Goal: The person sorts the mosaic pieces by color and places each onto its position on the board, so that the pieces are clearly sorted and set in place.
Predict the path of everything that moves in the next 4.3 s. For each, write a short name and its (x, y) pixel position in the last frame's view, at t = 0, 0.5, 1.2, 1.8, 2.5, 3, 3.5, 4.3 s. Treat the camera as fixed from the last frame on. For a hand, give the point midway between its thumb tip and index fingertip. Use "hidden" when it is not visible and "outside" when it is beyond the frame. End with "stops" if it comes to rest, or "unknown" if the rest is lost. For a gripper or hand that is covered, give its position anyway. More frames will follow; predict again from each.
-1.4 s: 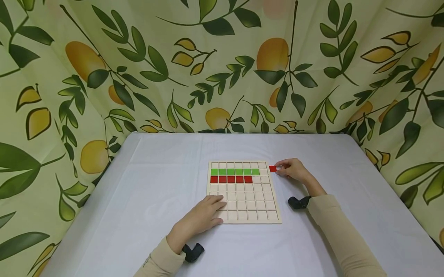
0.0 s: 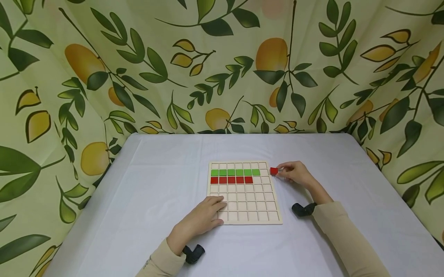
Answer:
red square mosaic tile: (274, 172) (272, 173) (268, 177) (264, 179) (262, 180) (259, 179) stops
right hand: (282, 173) (279, 175) (275, 178) (271, 180) (268, 182) (266, 181) stops

